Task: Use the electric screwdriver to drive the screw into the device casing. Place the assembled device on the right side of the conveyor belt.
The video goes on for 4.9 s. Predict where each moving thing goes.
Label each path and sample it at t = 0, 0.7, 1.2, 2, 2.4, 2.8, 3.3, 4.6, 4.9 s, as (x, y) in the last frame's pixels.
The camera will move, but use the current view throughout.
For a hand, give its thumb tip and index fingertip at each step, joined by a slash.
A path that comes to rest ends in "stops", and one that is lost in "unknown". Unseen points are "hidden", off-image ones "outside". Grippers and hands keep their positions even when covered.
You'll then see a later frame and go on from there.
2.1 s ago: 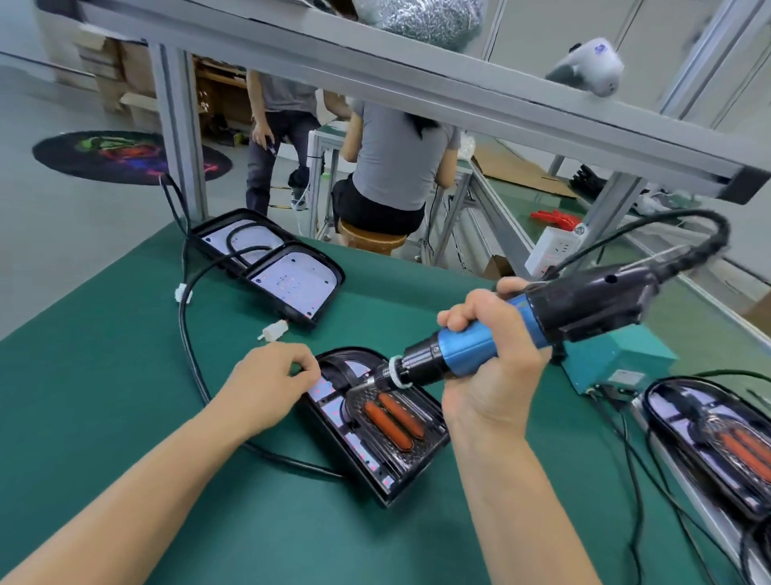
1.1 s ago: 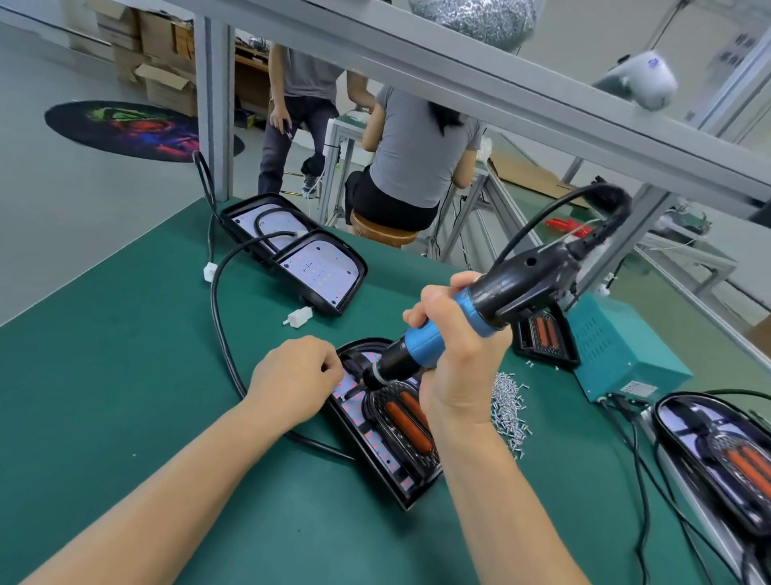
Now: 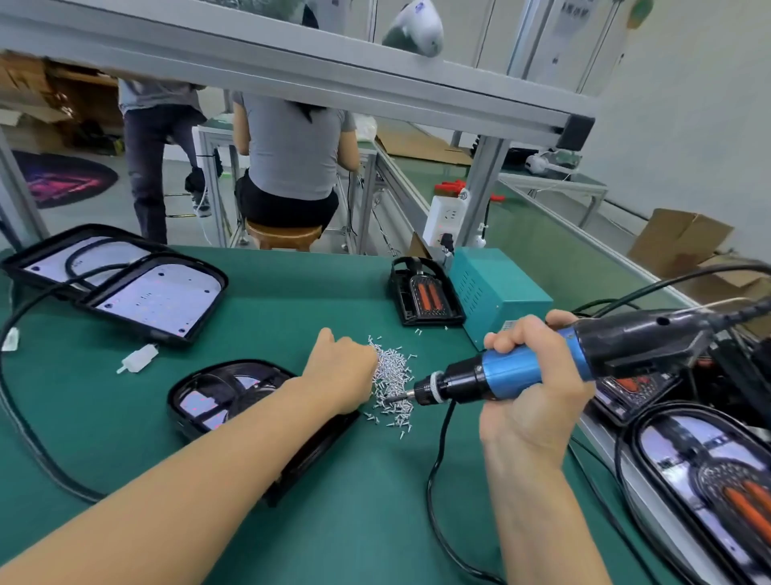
blue and black electric screwdriver: (554, 359) (520, 336) (400, 355) (313, 395) (297, 401) (428, 376) (556, 380) (509, 387) (503, 401)
small silver screw: hidden (358, 388) (259, 465) (225, 505) hidden hidden hidden hidden hidden
left hand: (348, 370)/(357, 383) (359, 373)/(350, 390) (256, 462)/(260, 476) (242, 493)/(263, 470) (238, 502)/(251, 491) (230, 504)/(249, 492) (205, 457)/(219, 426) (156, 450)/(160, 418) (154, 457)/(158, 426)
right hand: (513, 323)/(544, 319) (483, 300)/(514, 292) (385, 327)/(410, 304) (331, 346)/(353, 321) (321, 352)/(338, 349) (418, 323)/(442, 304) (528, 342)/(540, 353) (481, 362)/(504, 360) (486, 372)/(494, 369)

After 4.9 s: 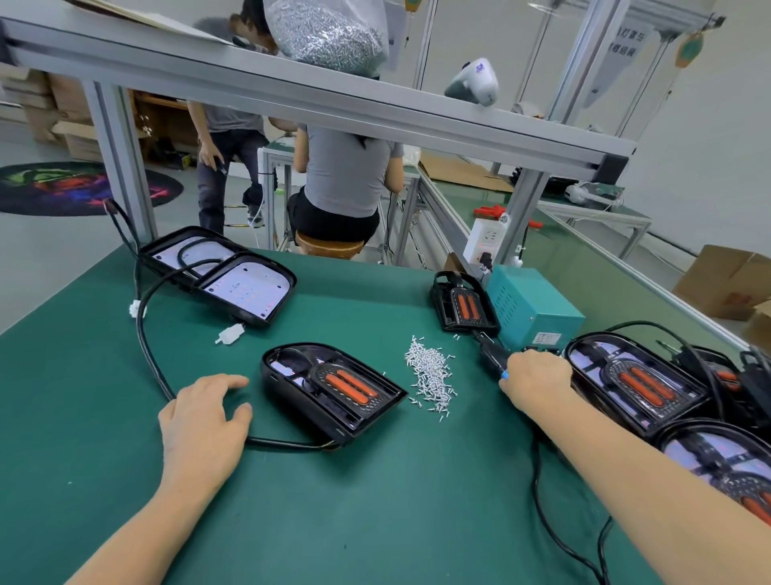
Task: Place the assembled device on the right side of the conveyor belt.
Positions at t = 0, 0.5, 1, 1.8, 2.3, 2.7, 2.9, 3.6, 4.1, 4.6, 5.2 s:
black lamp device with orange strips: (334, 388) (334, 388) (314, 392) (315, 385) (321, 385) (306, 394) (337, 348) outside outside outside outside
left hand: (241, 409)/(244, 386) (186, 355)/(154, 327) (134, 306)/(139, 282) (218, 287)/(237, 267) (276, 392)/(208, 372) (277, 390)/(267, 351) (301, 347)/(302, 296) (722, 336)/(724, 278) (767, 338)/(734, 295) (697, 359)/(692, 318) (661, 365)/(664, 324)
right hand: (515, 374)/(522, 372) (344, 381)/(375, 350) (312, 401)/(348, 345) (339, 309)/(332, 324) (366, 362)/(369, 371) (333, 372)/(333, 382) (367, 345)/(355, 335) outside outside outside/(765, 325) (741, 329)/(736, 345)

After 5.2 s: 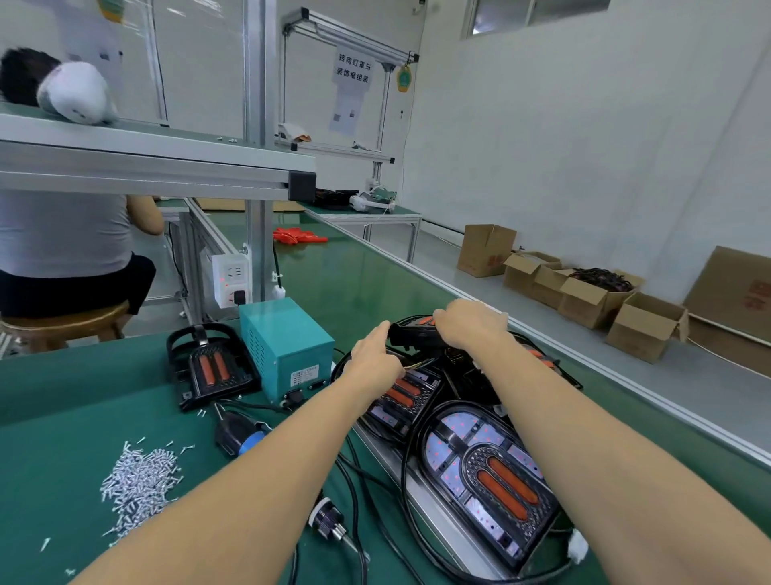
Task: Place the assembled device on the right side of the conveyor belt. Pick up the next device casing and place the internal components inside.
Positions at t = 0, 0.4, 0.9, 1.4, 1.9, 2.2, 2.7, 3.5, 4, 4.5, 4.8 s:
black lamp device with orange strips: (422, 334) (409, 327) (346, 346) stops
left hand: (398, 372)/(396, 327) (386, 382)/(382, 334) (365, 393)/(374, 362) (297, 409)/(332, 363) (58, 511)/(101, 421) outside outside outside outside outside outside
right hand: (448, 313)/(452, 326) (423, 319)/(437, 335) (384, 343)/(419, 327) (325, 342)/(340, 318) (117, 447)/(147, 401) outside outside outside outside (153, 393)/(177, 383) (180, 389)/(190, 379)

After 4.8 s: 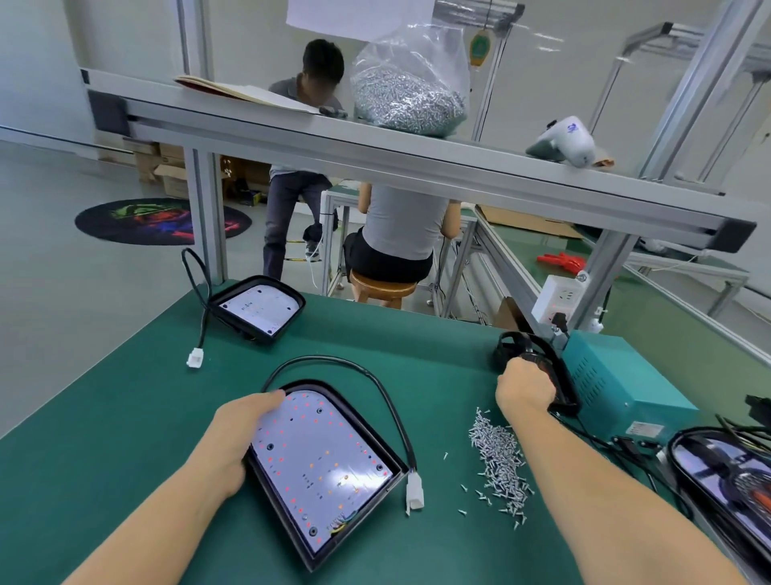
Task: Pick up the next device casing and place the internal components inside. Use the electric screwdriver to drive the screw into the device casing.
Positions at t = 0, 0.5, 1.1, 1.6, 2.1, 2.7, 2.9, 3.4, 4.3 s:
blue and black electric screwdriver: (613, 500) (613, 500) (613, 500) (613, 500) (613, 500) (613, 500) (605, 501) (611, 500) (652, 458)
black casing with white LED board: (323, 468) (323, 456) (330, 467) (334, 474) (339, 503) (340, 524) (324, 545) stops
black insert with orange reflector strips: (534, 368) (450, 313) (330, 480) (336, 505) (354, 564) stops
left hand: (285, 400)/(290, 410) (270, 381)/(284, 395) (277, 401)/(307, 414) (291, 405)/(317, 419) (293, 419)/(309, 431) (296, 425)/(297, 413) (461, 466)/(467, 468) (439, 488)/(460, 508) (406, 450)/(407, 431)
right hand: (514, 383)/(519, 376) (450, 343)/(456, 355) (326, 579)/(321, 575) outside (483, 497)/(475, 496) (522, 491)/(527, 465) (578, 494)/(612, 468) (588, 505)/(623, 485) (609, 454)/(615, 440)

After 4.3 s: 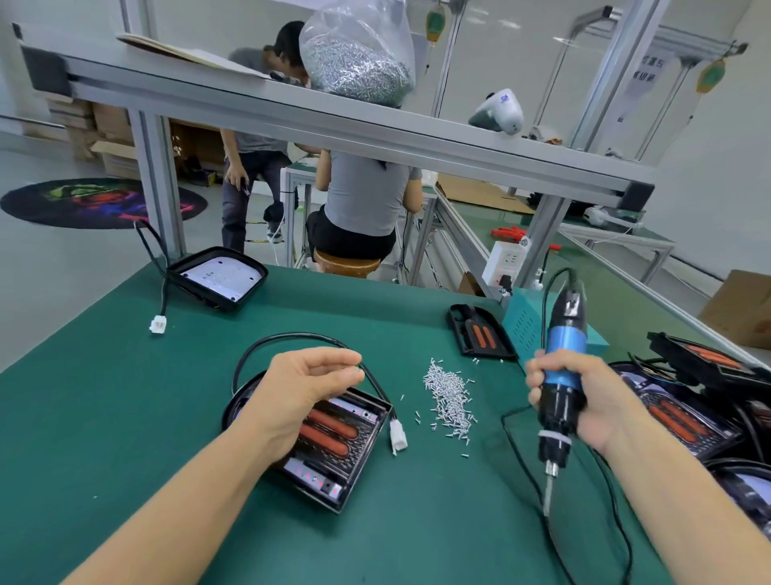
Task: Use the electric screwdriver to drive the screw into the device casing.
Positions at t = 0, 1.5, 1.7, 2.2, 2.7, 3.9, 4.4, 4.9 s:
blue and black electric screwdriver: (563, 374) (567, 321) (568, 321) (565, 325) (537, 336) hidden (423, 301) (398, 292)
black casing with white LED board: (311, 440) (311, 440) (311, 440) (311, 440) (311, 440) (315, 425) stops
black insert with orange reflector strips: (323, 433) (323, 433) (323, 433) (323, 433) (323, 433) (334, 426) stops
small silver screw: (361, 365) (362, 384) (364, 383) (367, 384) (353, 377) hidden (302, 387) (298, 385)
left hand: (362, 379)/(362, 363) (359, 390)/(372, 395) (362, 387)/(373, 389) (366, 388)/(374, 392) (353, 378)/(365, 370) (321, 397)/(283, 374) (321, 396)/(281, 373) (319, 398)/(278, 378)
right hand: (528, 371)/(534, 362) (503, 285)/(536, 279) (506, 288)/(538, 280) (498, 295)/(533, 287) (488, 296)/(518, 295) unknown

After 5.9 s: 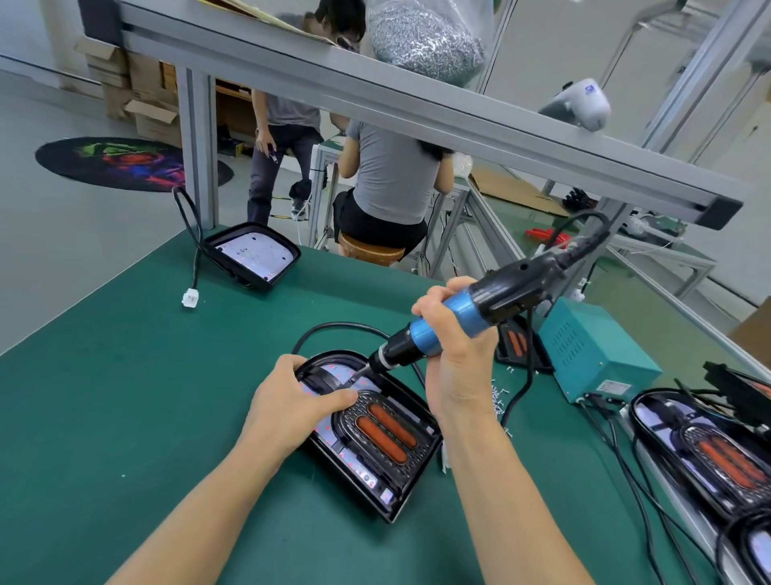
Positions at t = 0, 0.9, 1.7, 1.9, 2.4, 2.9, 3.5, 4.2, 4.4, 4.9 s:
blue and black electric screwdriver: (464, 314) (693, 427) (698, 432) (698, 435) (735, 436) (679, 401) (651, 385) (655, 386) (651, 385) (645, 379)
black insert with orange reflector strips: (378, 428) (393, 449) stops
small silver screw: hidden hidden hidden hidden (482, 390) (421, 399) (406, 394) (411, 398) (409, 397) (412, 392)
left hand: (356, 394)/(319, 371) (460, 388)/(466, 394) (448, 401)/(464, 415) (447, 409)/(456, 424) (470, 390)/(485, 387) (414, 402)/(418, 396) (405, 404)/(412, 398) (411, 408)/(418, 396) (410, 405)/(415, 395) (408, 398)/(420, 401)
right hand: (414, 300)/(445, 290) (656, 378)/(693, 378) (656, 381)/(696, 381) (661, 385)/(693, 384) (693, 379)/(733, 383) (656, 341)/(675, 343) (625, 325)/(648, 326) (627, 333)/(648, 328) (621, 333)/(645, 326) (612, 332)/(639, 323)

